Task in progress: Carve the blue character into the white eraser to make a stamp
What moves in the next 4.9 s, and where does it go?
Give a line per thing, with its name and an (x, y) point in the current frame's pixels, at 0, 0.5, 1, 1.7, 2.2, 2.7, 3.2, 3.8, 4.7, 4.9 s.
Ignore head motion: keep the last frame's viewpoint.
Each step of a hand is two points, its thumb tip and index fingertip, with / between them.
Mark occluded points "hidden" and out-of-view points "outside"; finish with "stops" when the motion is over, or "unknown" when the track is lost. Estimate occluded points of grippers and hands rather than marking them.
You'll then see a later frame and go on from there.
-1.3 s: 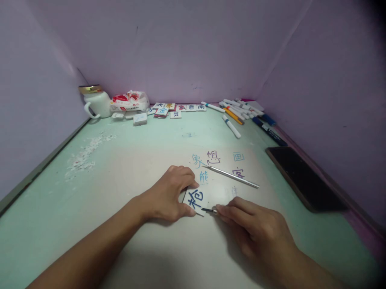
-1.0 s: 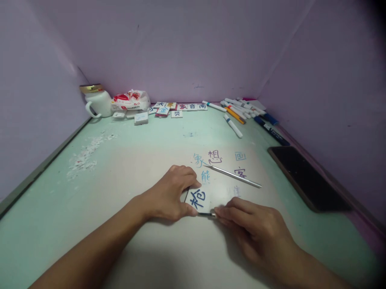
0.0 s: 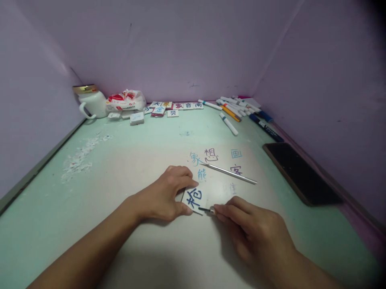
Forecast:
wooden-handled carving knife: (222, 212) (225, 215) (230, 183) (264, 191) (267, 193) (252, 201) (243, 227) (235, 200) (233, 207) (233, 207)
left hand: (190, 214)/(199, 191) (192, 213)/(201, 190) (205, 219)/(204, 177) (200, 210)/(202, 181) (199, 207)/(201, 182) (198, 208)/(201, 183) (199, 208)/(202, 184) (200, 213)/(204, 188) stops
right hand: (227, 215)/(213, 213) (226, 213)/(213, 213) (237, 189)/(229, 193) (236, 187)/(231, 180) (238, 191)/(233, 190) (225, 201)/(221, 201) (235, 221)/(215, 203) (235, 204)/(227, 202) (232, 206)/(224, 209) (232, 206)/(224, 208)

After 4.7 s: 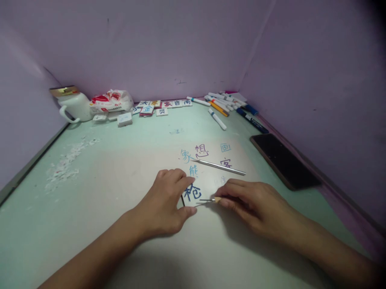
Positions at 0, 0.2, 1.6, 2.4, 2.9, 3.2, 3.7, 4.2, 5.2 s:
wooden-handled carving knife: (223, 200) (223, 199) (222, 202) (218, 202) (218, 203) (216, 206) (217, 208) (215, 206) (238, 178)
right hand: (222, 198)/(215, 202) (222, 199)/(215, 201) (221, 200)/(214, 203) (215, 199)/(207, 203) (219, 201)/(210, 208) (218, 203)/(212, 210) (219, 206)/(212, 212) (222, 206)/(209, 206) (234, 177)/(226, 179)

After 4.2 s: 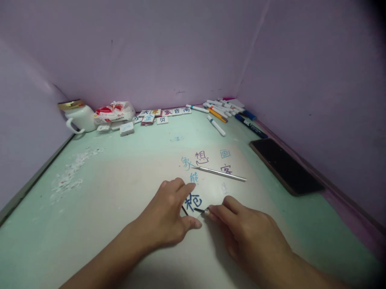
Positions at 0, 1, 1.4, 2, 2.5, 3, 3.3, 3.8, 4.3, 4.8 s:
white square eraser with blue character: (193, 203) (193, 203) (198, 189) (187, 198) (187, 198) (187, 198) (187, 198) (187, 198) (186, 200) (185, 201)
wooden-handled carving knife: (216, 214) (237, 186) (238, 180) (232, 181) (229, 181) (226, 183) (226, 184) (224, 187) (222, 187) (207, 178)
left hand: (196, 221)/(196, 187) (195, 215)/(196, 188) (183, 199)/(206, 191) (155, 214)/(174, 203) (130, 222)/(138, 217) (135, 222)/(146, 213) (139, 220)/(149, 214) (151, 228)/(151, 237) (185, 209)/(187, 190) (185, 213)/(185, 191)
right hand: (223, 214)/(210, 215) (233, 185)/(225, 187) (234, 174)/(228, 178) (229, 178)/(222, 177) (226, 180)/(220, 179) (224, 182)/(217, 181) (223, 183)/(216, 181) (221, 185)/(215, 183) (219, 187)/(214, 182) (203, 175)/(196, 175)

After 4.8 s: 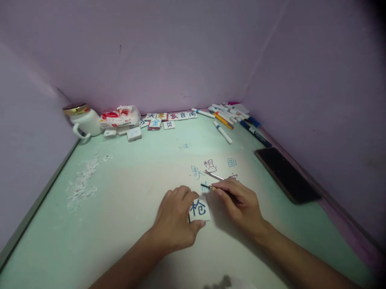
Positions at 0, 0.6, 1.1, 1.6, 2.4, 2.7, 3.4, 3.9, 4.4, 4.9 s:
wooden-handled carving knife: (222, 191) (227, 197) (228, 191) (225, 191) (222, 192) (221, 192) (221, 194) (219, 200) (221, 202) (220, 212)
left hand: (199, 220)/(199, 199) (199, 221)/(199, 200) (195, 219)/(194, 199) (199, 220)/(192, 199) (195, 214)/(195, 195) (196, 215)/(193, 197) (196, 214)/(191, 198) (198, 215)/(190, 197) (200, 222)/(192, 190) (193, 220)/(194, 197)
right hand: (218, 188)/(212, 187) (228, 191)/(219, 190) (224, 193)/(221, 185) (223, 194)/(218, 186) (222, 195)/(215, 189) (223, 195)/(215, 190) (221, 196)/(214, 191) (219, 202)/(213, 197) (226, 206)/(217, 204) (221, 211)/(216, 214)

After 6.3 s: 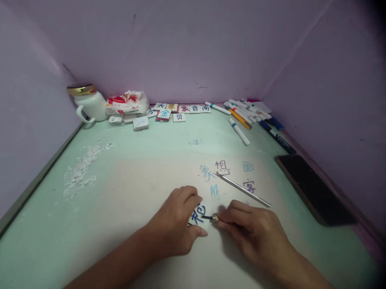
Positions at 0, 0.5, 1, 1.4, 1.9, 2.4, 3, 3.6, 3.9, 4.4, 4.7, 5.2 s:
white square eraser with blue character: (198, 215) (198, 216) (198, 215) (198, 215) (199, 215) (199, 215) (198, 216) (202, 217) stops
wooden-handled carving knife: (225, 221) (226, 222) (227, 224) (227, 224) (231, 227) (228, 225) (226, 228) (242, 223) (241, 228) (234, 223) (232, 220) (235, 214)
left hand: (201, 229)/(204, 205) (201, 229)/(205, 205) (202, 229)/(205, 205) (202, 229)/(205, 204) (201, 230)/(204, 202) (199, 230)/(203, 202) (199, 229)/(203, 206) (206, 231)/(204, 202) (198, 225)/(202, 207) (204, 226)/(202, 213) (205, 228)/(204, 213) (196, 227)/(206, 206)
right hand: (223, 219)/(219, 225) (225, 220)/(220, 225) (225, 222)/(219, 225) (224, 221)/(220, 228) (227, 222)/(223, 229) (226, 223)/(221, 230) (224, 224)/(217, 227) (238, 221)/(231, 219) (239, 226)/(230, 223) (233, 219)/(225, 222) (231, 217)/(224, 221) (231, 211)/(224, 213)

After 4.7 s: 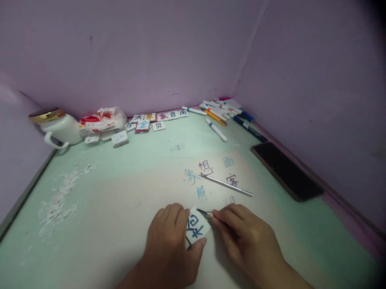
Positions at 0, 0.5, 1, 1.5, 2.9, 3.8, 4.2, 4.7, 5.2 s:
white square eraser with blue character: (195, 226) (194, 225) (193, 219) (193, 219) (193, 214) stops
wooden-handled carving knife: (220, 219) (221, 213) (228, 212) (223, 214) (239, 185) (227, 176) (226, 176) (225, 179) (223, 170)
left hand: (196, 233)/(193, 219) (187, 235)/(194, 211) (195, 228)/(190, 202) (192, 228)/(192, 202) (193, 223)/(188, 201) (193, 223)/(190, 206) (193, 224)/(190, 207) (193, 223)/(190, 206) (193, 223)/(192, 204)
right hand: (217, 216)/(213, 222) (218, 211)/(213, 213) (224, 211)/(217, 211) (223, 212)/(217, 217) (236, 185)/(228, 182) (225, 184)/(224, 183) (224, 183)/(222, 183) (223, 181)/(222, 183) (223, 174)/(220, 175)

